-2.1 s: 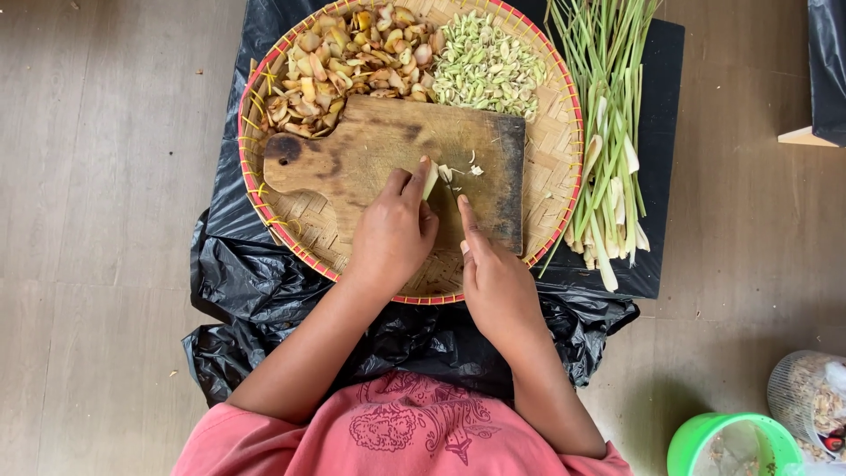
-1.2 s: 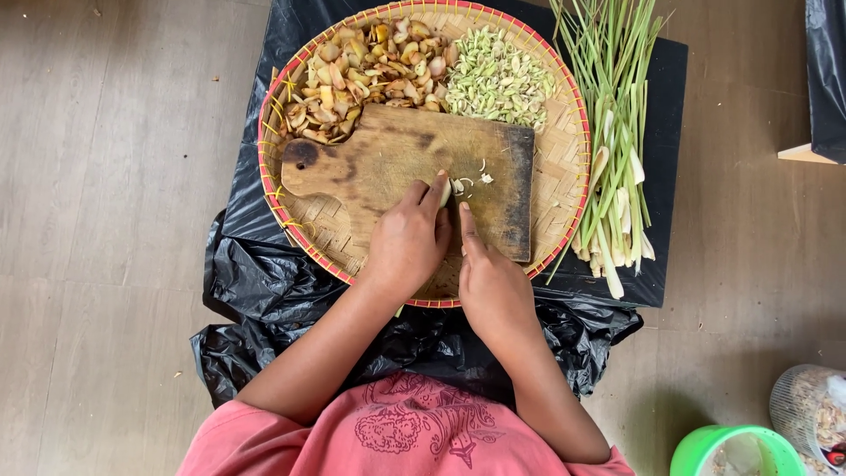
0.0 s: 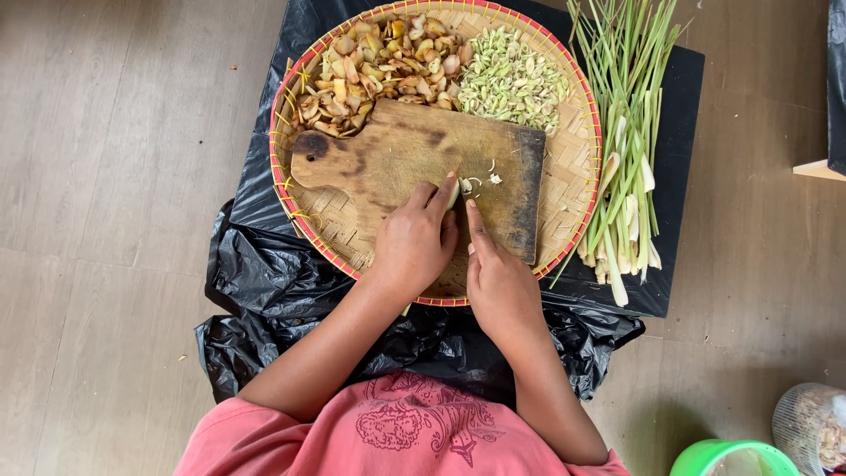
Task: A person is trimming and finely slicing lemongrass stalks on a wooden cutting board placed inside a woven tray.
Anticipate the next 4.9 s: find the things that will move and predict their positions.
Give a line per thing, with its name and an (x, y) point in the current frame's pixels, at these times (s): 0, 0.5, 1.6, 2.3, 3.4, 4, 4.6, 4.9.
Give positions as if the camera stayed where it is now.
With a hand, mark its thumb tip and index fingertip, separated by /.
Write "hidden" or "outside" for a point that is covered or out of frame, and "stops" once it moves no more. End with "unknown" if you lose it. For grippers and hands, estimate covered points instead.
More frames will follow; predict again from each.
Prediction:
small kitchen knife: (467, 201) (466, 199) (470, 207) (488, 190) (501, 190) (477, 173) (484, 202) (483, 197)
left hand: (450, 220)/(453, 177) (450, 221)/(454, 176) (448, 214)/(451, 178) (458, 214)/(467, 181) (463, 209)/(470, 186) stops
right hand: (480, 253)/(469, 200) (479, 254)/(469, 202) (482, 264)/(473, 210) (501, 248)/(492, 194) (509, 239)/(503, 191) (486, 229)/(478, 175) (502, 260)/(490, 204) (498, 257)/(485, 200)

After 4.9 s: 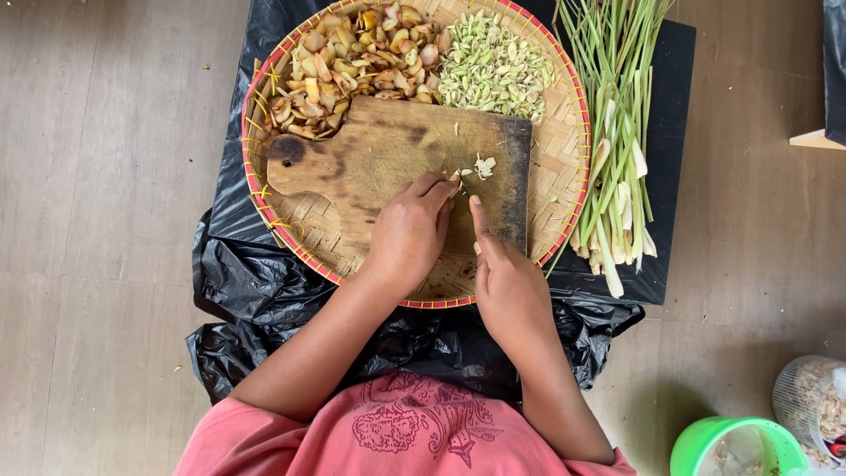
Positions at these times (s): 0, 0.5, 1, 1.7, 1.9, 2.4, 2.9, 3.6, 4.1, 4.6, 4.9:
small kitchen knife: (469, 197) (462, 181) (470, 199) (458, 180) (472, 206) (465, 193) (467, 205) (454, 179) (469, 207) (463, 202) (450, 167)
right hand: (488, 258)/(472, 200) (481, 236)/(464, 180) (490, 259)/(472, 201) (476, 240)/(462, 182) (495, 268)/(479, 210) (482, 253)/(466, 197) (485, 261)/(471, 210) (473, 238)/(457, 183) (491, 267)/(472, 212) (482, 264)/(464, 206) (464, 227)/(453, 168)

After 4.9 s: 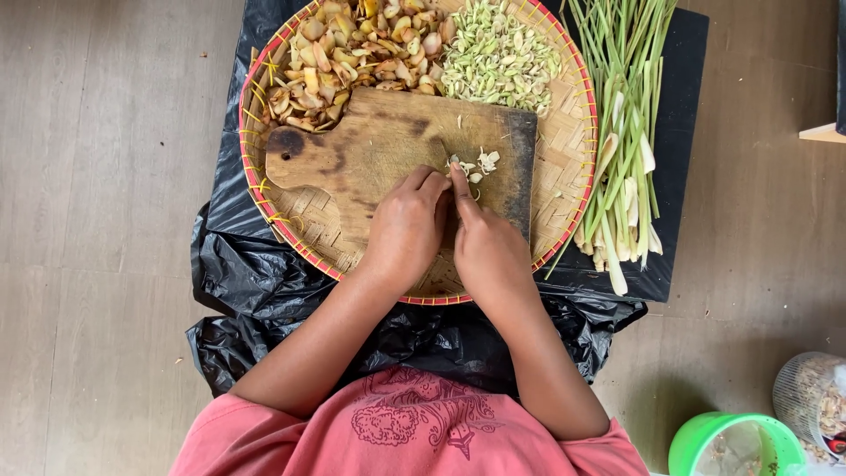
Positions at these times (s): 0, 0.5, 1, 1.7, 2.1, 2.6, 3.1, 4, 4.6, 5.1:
small kitchen knife: (452, 165) (466, 200) (452, 172) (465, 202) (463, 204) (471, 195) (472, 196) (499, 194) (479, 184) (472, 168)
lemongrass stalk: (442, 192) (444, 193) (440, 191) (442, 197) (442, 198) (442, 196) (447, 192) (458, 187) (459, 189) (456, 180)
left hand: (444, 197)/(446, 193) (448, 200)/(448, 191) (446, 199)/(446, 193) (442, 211)/(444, 190) (438, 211)/(444, 189) (440, 213)/(441, 182) (438, 210)/(443, 175) (451, 207)/(458, 176) (452, 202)/(464, 180) (448, 199)/(463, 175)
right hand: (467, 226)/(456, 166) (484, 266)/(470, 205) (469, 233)/(458, 180) (486, 262)/(468, 204) (483, 267)/(468, 206) (487, 254)/(473, 193) (490, 252)/(472, 197) (517, 254)/(504, 196) (495, 243)/(482, 186) (487, 228)/(477, 174)

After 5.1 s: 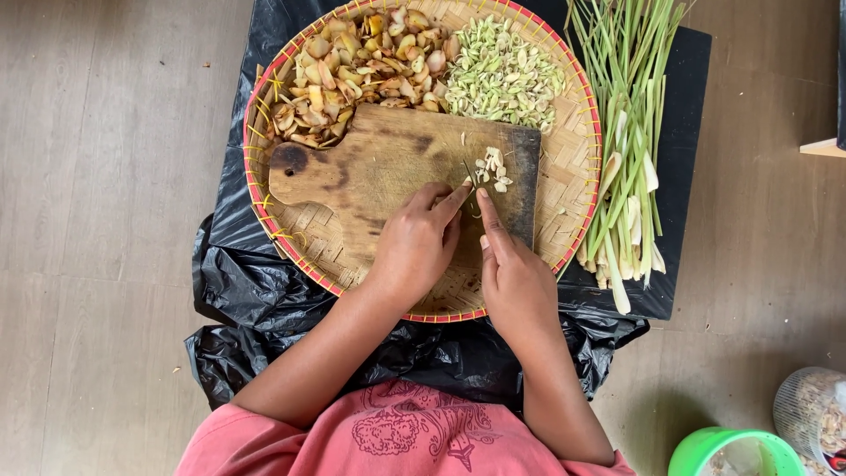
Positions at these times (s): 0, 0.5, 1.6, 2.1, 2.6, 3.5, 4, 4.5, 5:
small kitchen knife: (476, 186) (477, 187) (479, 203) (464, 164) (477, 204) (478, 210) (471, 198) (475, 213) (484, 217)
left hand: (451, 215)/(467, 191) (450, 213)/(466, 192) (450, 213)/(465, 197) (435, 221)/(462, 200) (450, 212)/(463, 196) (450, 212)/(463, 196) (445, 212)/(461, 203) (452, 214)/(462, 199) (453, 217)/(461, 195)
right hand: (490, 246)/(481, 192) (489, 246)/(480, 192) (494, 263)/(482, 208) (478, 225)/(467, 170) (493, 266)/(479, 208) (495, 271)/(483, 215) (486, 261)/(474, 202) (492, 276)/(480, 219) (505, 274)/(486, 217)

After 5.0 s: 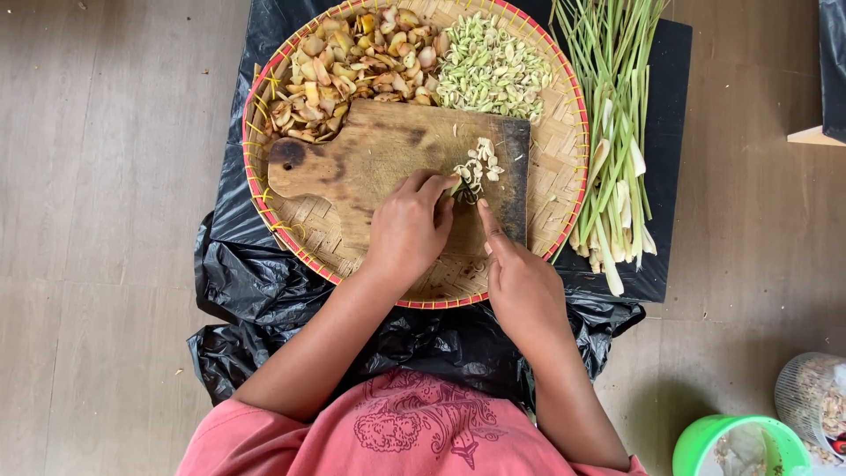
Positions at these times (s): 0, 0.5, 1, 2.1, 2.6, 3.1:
right hand: (498, 256)/(478, 201) (500, 252)/(482, 198) (497, 252)/(477, 197) (489, 258)/(472, 200) (479, 245)/(469, 193) (480, 249)/(468, 202)

